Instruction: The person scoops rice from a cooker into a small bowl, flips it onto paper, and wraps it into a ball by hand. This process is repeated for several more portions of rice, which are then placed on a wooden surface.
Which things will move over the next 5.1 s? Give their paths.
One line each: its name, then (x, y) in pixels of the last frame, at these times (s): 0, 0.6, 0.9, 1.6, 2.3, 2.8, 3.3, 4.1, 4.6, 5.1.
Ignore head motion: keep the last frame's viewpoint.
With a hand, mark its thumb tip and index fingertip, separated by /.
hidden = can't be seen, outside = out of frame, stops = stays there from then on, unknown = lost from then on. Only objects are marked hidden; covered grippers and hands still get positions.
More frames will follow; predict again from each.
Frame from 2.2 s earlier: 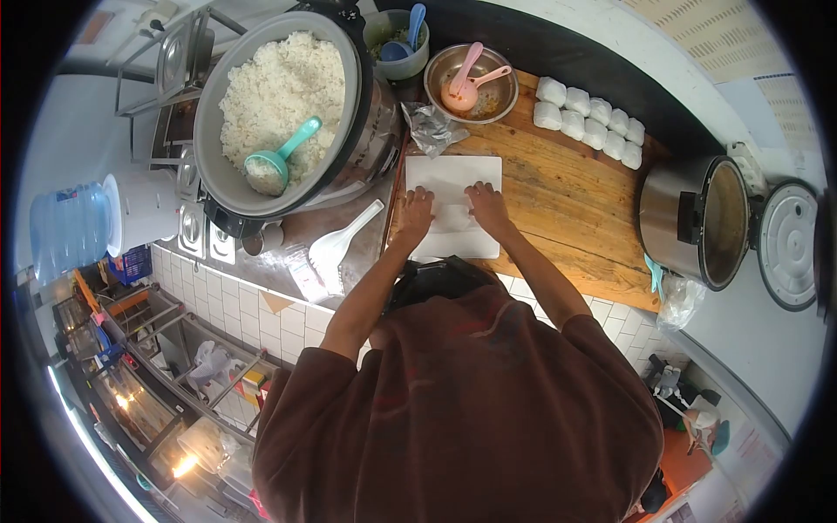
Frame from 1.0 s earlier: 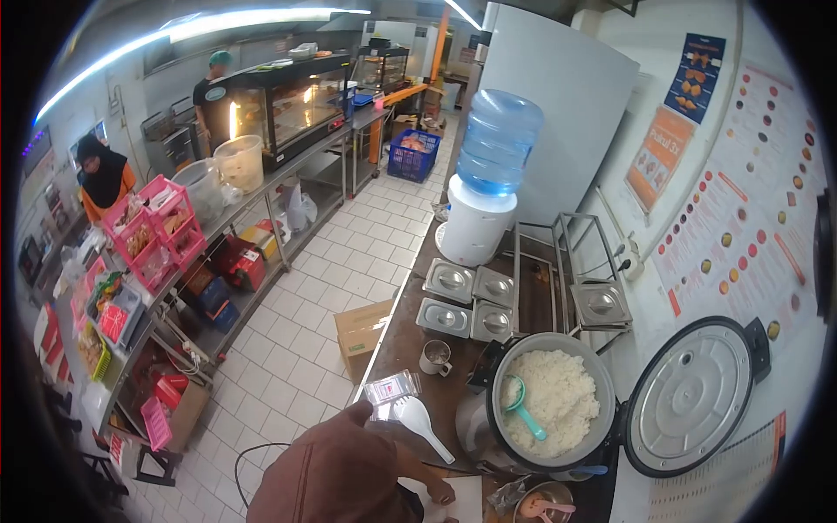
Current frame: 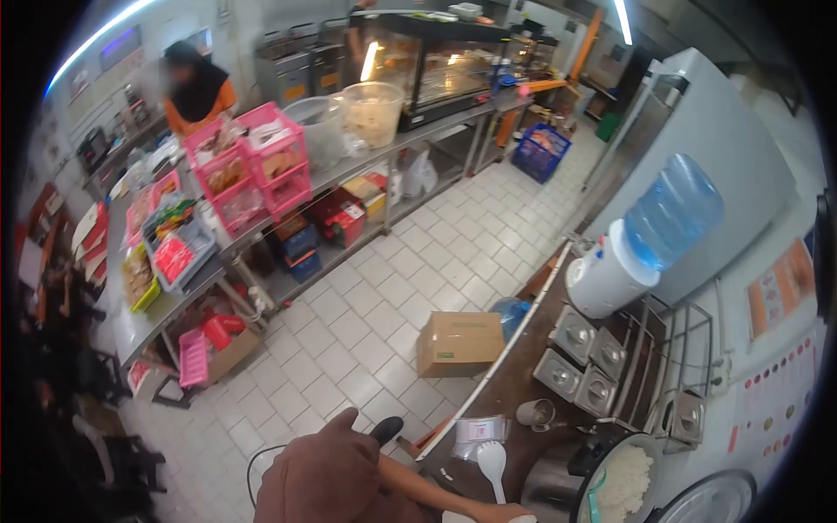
teal rice scoop: (594, 499) (594, 499) (594, 499) (594, 499) (606, 483) outside outside (633, 501) (591, 504) hidden
white paper rice wrap: (522, 519) (499, 522) outside outside outside stops
left hand: outside outside/(507, 513) outside outside/(434, 518) (481, 497)/(485, 490) outside outside (604, 444)/(596, 433) (608, 441)/(599, 430) unknown
right hand: outside/(495, 522) (512, 521)/(514, 504) outside outside (604, 503)/(596, 513) outside outside (632, 519)/(633, 519) (592, 514)/(597, 513) unknown

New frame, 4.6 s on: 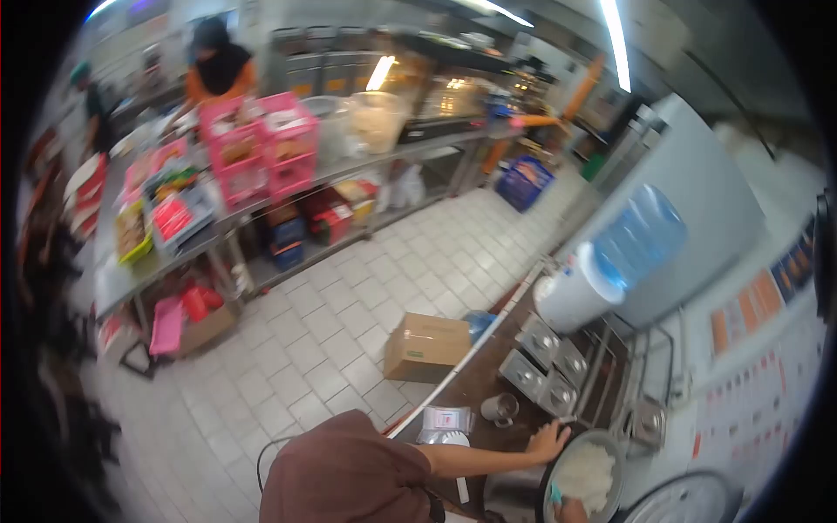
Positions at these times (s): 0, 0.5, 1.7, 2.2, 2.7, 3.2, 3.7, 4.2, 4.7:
teal rice scoop: (556, 494) hidden (559, 477) (571, 479) (558, 479) (564, 478) (554, 491) stops

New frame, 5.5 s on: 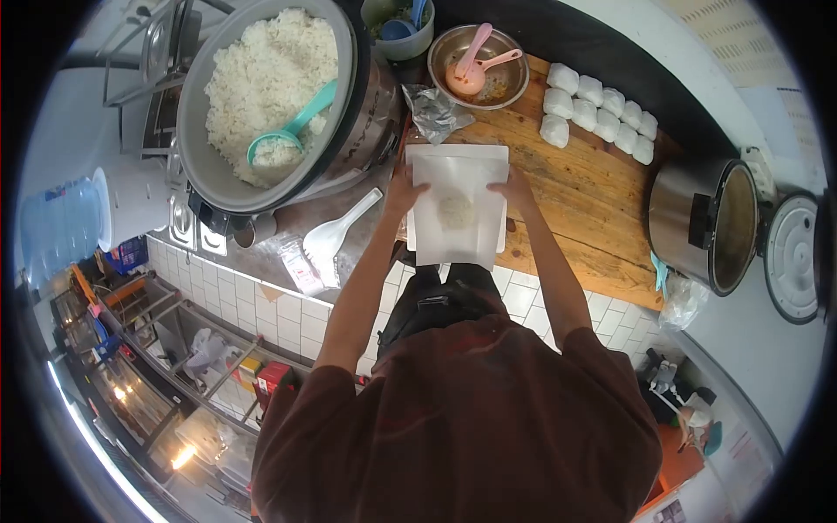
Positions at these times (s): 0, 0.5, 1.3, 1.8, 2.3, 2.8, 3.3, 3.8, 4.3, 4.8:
white paper rice wrap: (455, 209) (454, 211) (454, 226) (459, 212) (456, 207) (456, 216) (454, 206) (437, 238) (325, 261) (376, 257)
left hand: (430, 190)/(415, 168) (442, 182)/(444, 179) (443, 261)/(450, 252) (451, 212)/(449, 205) (437, 202)/(435, 192) (431, 231)/(437, 219) (439, 208)/(438, 197) (421, 241)/(419, 226) (352, 264)/(318, 244) (409, 239)/(392, 218)
right hand: (489, 193)/(497, 176) (469, 189)/(460, 178) (463, 261)/(457, 222) (475, 212)/(481, 208) (479, 206)/(484, 197) (483, 233)/(480, 223) (479, 211)/(475, 202) (455, 236)/(446, 217) (348, 213)/(346, 202) (318, 236)/(312, 214)

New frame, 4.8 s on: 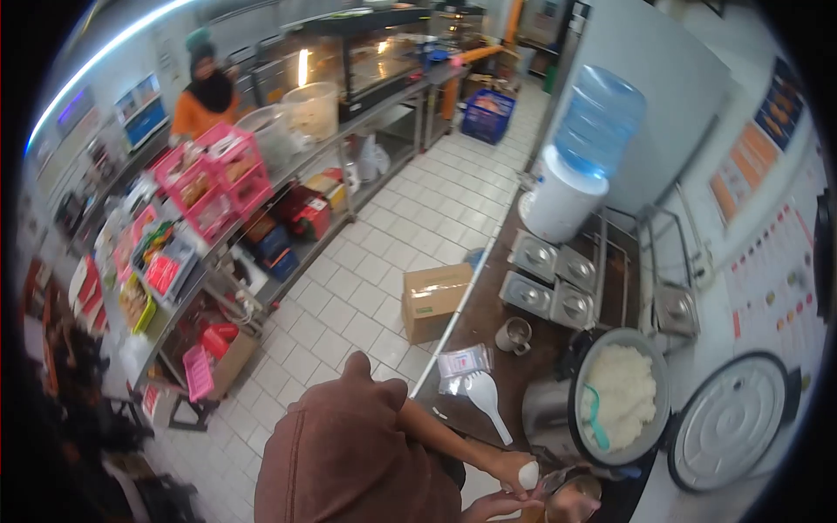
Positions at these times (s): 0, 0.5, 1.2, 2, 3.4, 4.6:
teal rice scoop: (592, 414) (592, 414) (592, 414) (614, 404) (490, 493) (588, 411)
white paper rice wrap: (528, 476) outside hidden hidden outside outside
left hand: (530, 492)/(535, 478) outside (466, 430)/(458, 431) (488, 449)/(491, 446) (461, 481)/(511, 469) (596, 343)/(590, 325)
right hand: (543, 436)/(549, 427) outside (623, 497)/(623, 498) (609, 438)/(609, 440) (473, 517)/(494, 501) (597, 423)/(599, 423)

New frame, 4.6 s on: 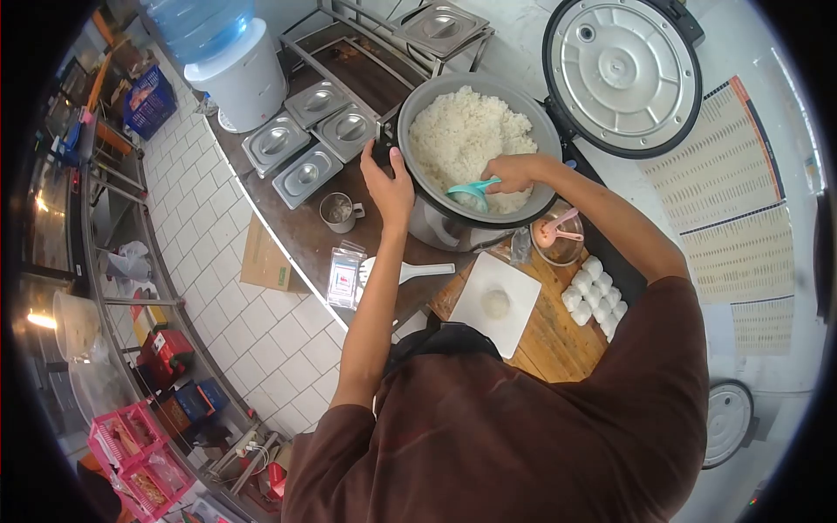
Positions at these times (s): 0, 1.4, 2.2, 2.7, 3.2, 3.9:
teal rice scoop: (471, 195) (461, 177) (454, 174) (474, 188) stops
left hand: (397, 150)/(373, 142) (404, 149)/(380, 140) (403, 151)/(377, 140) (470, 293)/(465, 298) (520, 286)/(528, 273) (473, 320)/(466, 317)
right hand: (492, 193)/(494, 188) (488, 177)/(495, 179) (476, 172)/(477, 177) (529, 288)/(532, 291) (526, 305)/(532, 301) (507, 338)/(513, 331)

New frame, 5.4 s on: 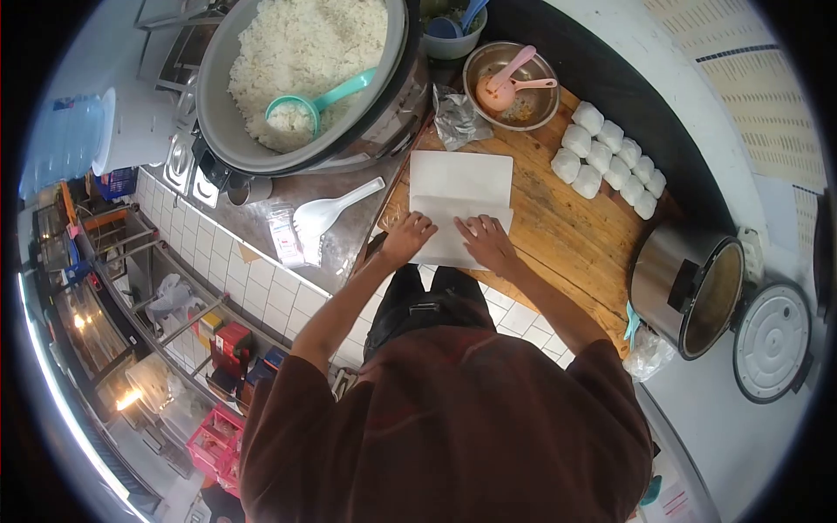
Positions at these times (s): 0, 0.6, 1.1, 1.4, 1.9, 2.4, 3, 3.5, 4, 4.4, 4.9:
white paper rice wrap: (455, 229) (456, 229) (459, 216) (458, 215) (457, 216) (456, 220) (453, 233) (420, 213) (478, 243) (570, 211) (599, 195)
left hand: (430, 239)/(436, 230) (446, 261)/(450, 252) (446, 221)/(444, 207) (437, 220)/(440, 207) (435, 224)/(436, 213) (433, 231)/(435, 223) (434, 235)/(438, 224) (420, 243)/(412, 212) (492, 303)/(512, 239) (570, 194)/(566, 193) (438, 221)/(436, 213)
right hand: (471, 244)/(459, 220) (465, 266)/(461, 226) (476, 217)/(482, 211) (481, 215)/(484, 210) (478, 222)/(480, 217) (488, 228)/(479, 220) (473, 234)/(469, 219) (439, 234)/(442, 222) (512, 232)/(483, 204) (578, 224)/(588, 216) (602, 191)/(613, 201)

